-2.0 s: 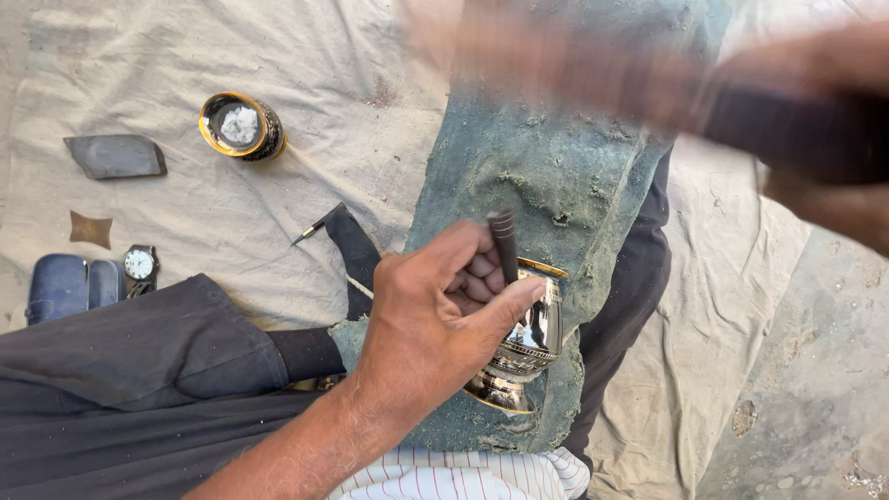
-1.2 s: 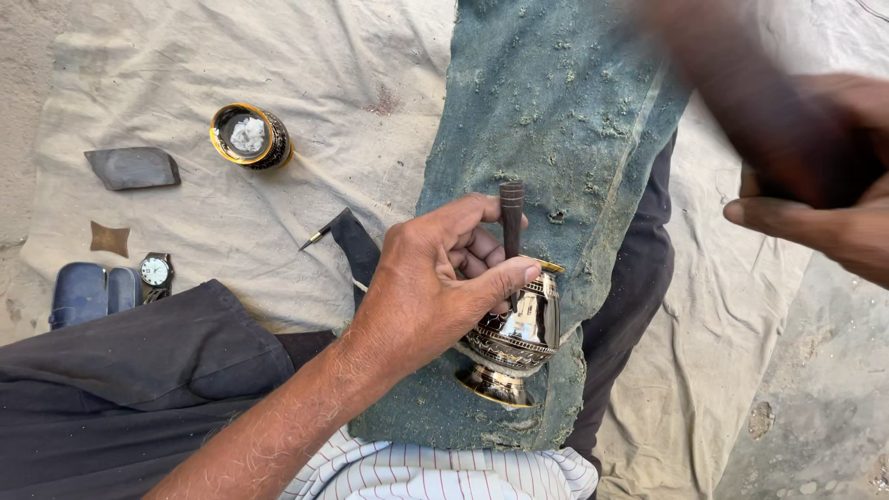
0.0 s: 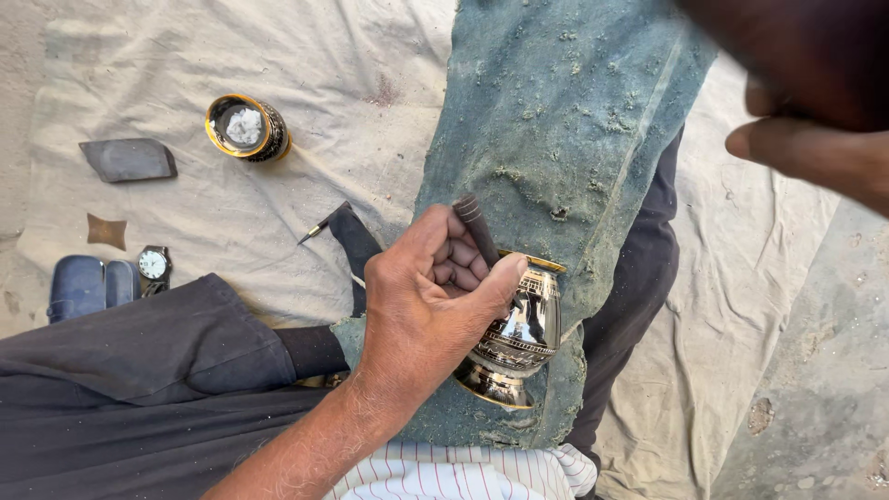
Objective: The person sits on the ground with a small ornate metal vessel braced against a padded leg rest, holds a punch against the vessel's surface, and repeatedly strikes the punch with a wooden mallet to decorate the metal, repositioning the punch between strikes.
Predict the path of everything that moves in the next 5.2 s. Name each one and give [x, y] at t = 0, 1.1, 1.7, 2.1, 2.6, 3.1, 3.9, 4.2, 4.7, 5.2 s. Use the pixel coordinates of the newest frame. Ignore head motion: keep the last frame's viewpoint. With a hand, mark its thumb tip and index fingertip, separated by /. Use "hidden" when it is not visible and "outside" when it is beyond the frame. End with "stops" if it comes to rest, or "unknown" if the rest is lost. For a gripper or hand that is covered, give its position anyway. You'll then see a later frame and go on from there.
long wooden mallet: [806, 49] [730, 169] [822, 357] [767, 303] [696, 201] [880, 236] [690, 163] [837, 8] [649, 220] [659, 262]
dark metal punch with ringed head: [481, 236] [550, 221] [605, 290] [598, 273] [553, 227] [573, 231] [536, 216] [493, 218] [478, 194] [541, 211]
left hand: [518, 264]/[485, 264] [558, 273]/[548, 244] [572, 323]/[631, 276] [574, 313]/[619, 261] [552, 277]/[549, 220] [561, 282]/[577, 210] [539, 264]/[533, 218] [520, 248]/[492, 248] [514, 209]/[504, 183] [571, 239]/[568, 206]
right hand: [712, 136]/[673, 60] [762, 295]/[767, 235] [709, 407]/[735, 389] [745, 374]/[780, 372] [756, 276]/[760, 199] [783, 291]/[795, 217] [757, 198]/[766, 164] [741, 145]/[728, 86] [608, 332]/[610, 288] [603, 337]/[595, 299]

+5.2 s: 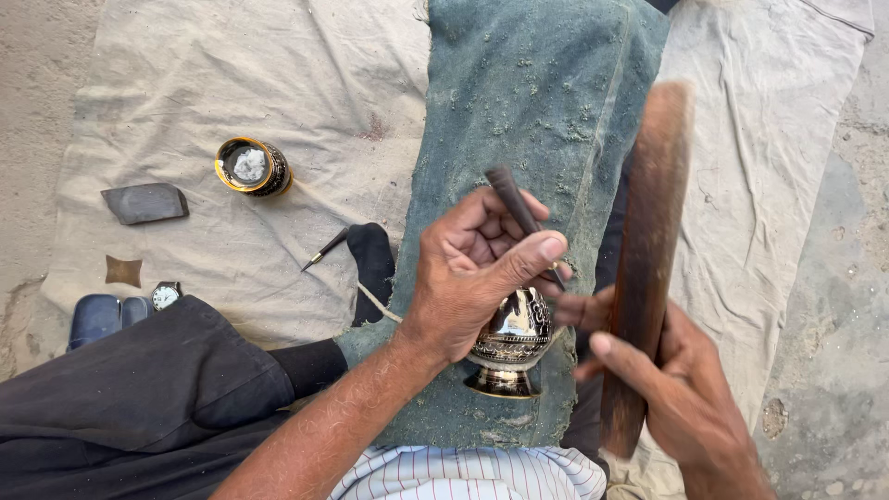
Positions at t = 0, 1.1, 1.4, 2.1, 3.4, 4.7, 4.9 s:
long wooden mallet: [645, 264] [763, 371] [780, 401] [789, 178] [750, 287] [848, 266] [780, 288]
dark metal punch with ringed head: [522, 219] [618, 308] [622, 325] [560, 243] [596, 264] stops
left hand: [551, 241]/[547, 213] [584, 337]/[641, 296] [572, 344]/[640, 312] [561, 283]/[563, 226] [591, 310]/[612, 245] [581, 313]/[614, 248] [576, 312]/[604, 256]
right hand: [598, 340]/[589, 305] [670, 437]/[695, 412] [691, 434]/[716, 424] [737, 279]/[768, 214] [742, 382]/[765, 343] [768, 380]/[787, 330] [777, 367]/[806, 326]

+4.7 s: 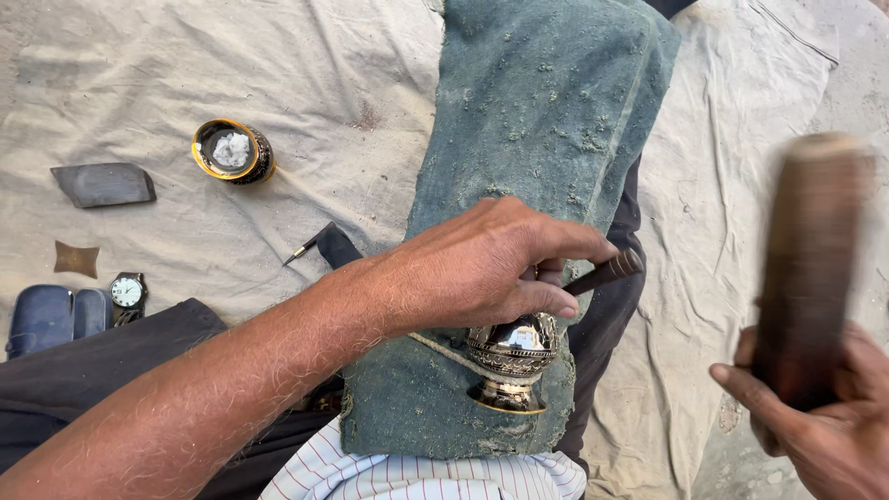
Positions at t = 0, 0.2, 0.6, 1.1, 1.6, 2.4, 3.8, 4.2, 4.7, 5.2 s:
long wooden mallet: [808, 278] [744, 295] [694, 231] [638, 139] [819, 294] [797, 291] [815, 232] [668, 140] [754, 94] [757, 270]
dark metal punch with ringed head: [597, 275] [592, 278] [546, 252] [505, 251] [558, 254] [597, 283] [557, 256] [520, 252] [492, 261] [536, 247]
left hand: [577, 320]/[610, 256] [572, 319]/[600, 264] [552, 293]/[547, 250] [526, 289]/[511, 251] [557, 301]/[562, 242] [585, 329]/[614, 265] [550, 301]/[559, 239] [531, 292]/[519, 248] [514, 292]/[496, 270] [541, 295]/[529, 236]
right hand: [732, 381]/[750, 335] [738, 369]/[765, 330] [746, 302]/[725, 225] [721, 202]/[696, 132] [757, 232]/[762, 179] [699, 376]/[727, 357] [719, 317]/[757, 255] [709, 241]/[714, 148] [690, 189]/[698, 140] [713, 206]/[729, 162]

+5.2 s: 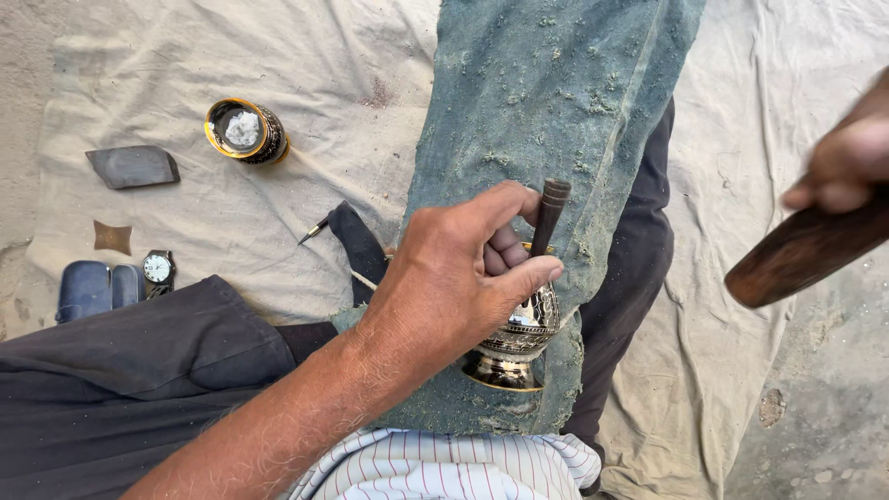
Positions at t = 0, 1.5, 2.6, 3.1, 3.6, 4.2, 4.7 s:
long wooden mallet: [806, 250] [821, 401] [720, 236] [670, 167] [701, 200] [800, 408] [870, 210]
dark metal punch with ringed head: [546, 222] [620, 331] [572, 244] [523, 234] [550, 241] [583, 245] [574, 251]
left hand: [551, 273]/[539, 211] [573, 356]/[650, 321] [558, 290]/[562, 238] [539, 274]/[514, 253] [554, 285]/[545, 234] [570, 293]/[592, 226] [565, 302]/[582, 226]
right hand: [756, 180]/[777, 130] [747, 424]/[772, 423] [749, 309]/[779, 289] [725, 252]/[756, 219] [725, 268]/[747, 232] [767, 356]/[786, 362] [767, 309]/[795, 287]

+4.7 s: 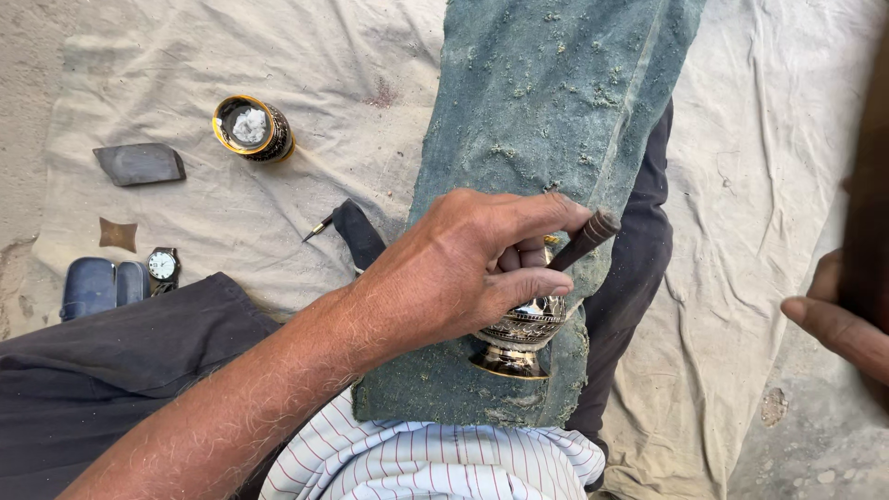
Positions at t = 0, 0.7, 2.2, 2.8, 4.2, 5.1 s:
long wooden mallet: [868, 208] [764, 145] [775, 185] [713, 184] [743, 98] [690, 163]
dark metal punch with ringed head: [578, 244] [567, 239] [588, 221] [567, 213] [515, 229] [441, 256]
ornate shiny metal vessel: [521, 318] [521, 318] [521, 318] [521, 318] [521, 318] [511, 300]
left hand: [569, 295]/[586, 219] [562, 286]/[562, 239] [571, 266]/[591, 204] [564, 260]/[568, 206] [533, 270]/[511, 242] [466, 289]/[457, 264]
right hand: [768, 307]/[796, 285] [767, 263]/[774, 207] [689, 275]/[718, 211] [711, 286]/[721, 240] [709, 190]/[719, 119] [658, 289]/[673, 254]

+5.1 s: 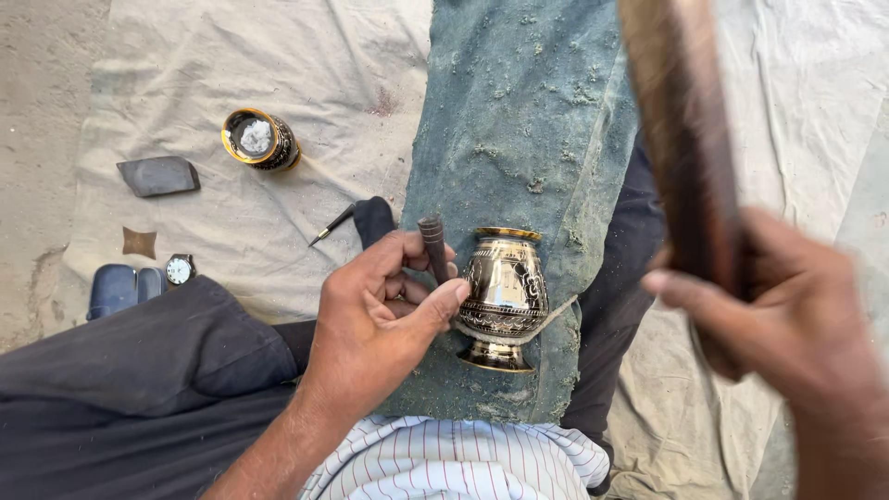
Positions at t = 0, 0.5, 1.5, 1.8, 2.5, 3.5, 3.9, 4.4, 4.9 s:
long wooden mallet: [688, 160] [599, 256] [863, 294] [861, 228] [725, 171] outside outside [756, 346] [710, 315]
dark metal punch with ringed head: [438, 257] [440, 263] [594, 231] [591, 225] [549, 213] [637, 261] [638, 306] [518, 223] [565, 221]
left hand: [462, 288]/[455, 265] [460, 296]/[452, 258] [567, 284]/[597, 217] [577, 276]/[605, 198] [551, 261]/[553, 212] [599, 304]/[655, 250] [597, 332]/[666, 299] [539, 241]/[538, 198] [564, 267]/[570, 212]
right hand: [659, 287]/[675, 252] [560, 341]/[565, 287] [729, 389]/[771, 353] [809, 345]/[833, 323] [811, 228]/[777, 150] [790, 437]/[826, 406] [832, 453]/[882, 453] [631, 420]/[657, 382] [625, 382]/[642, 343]

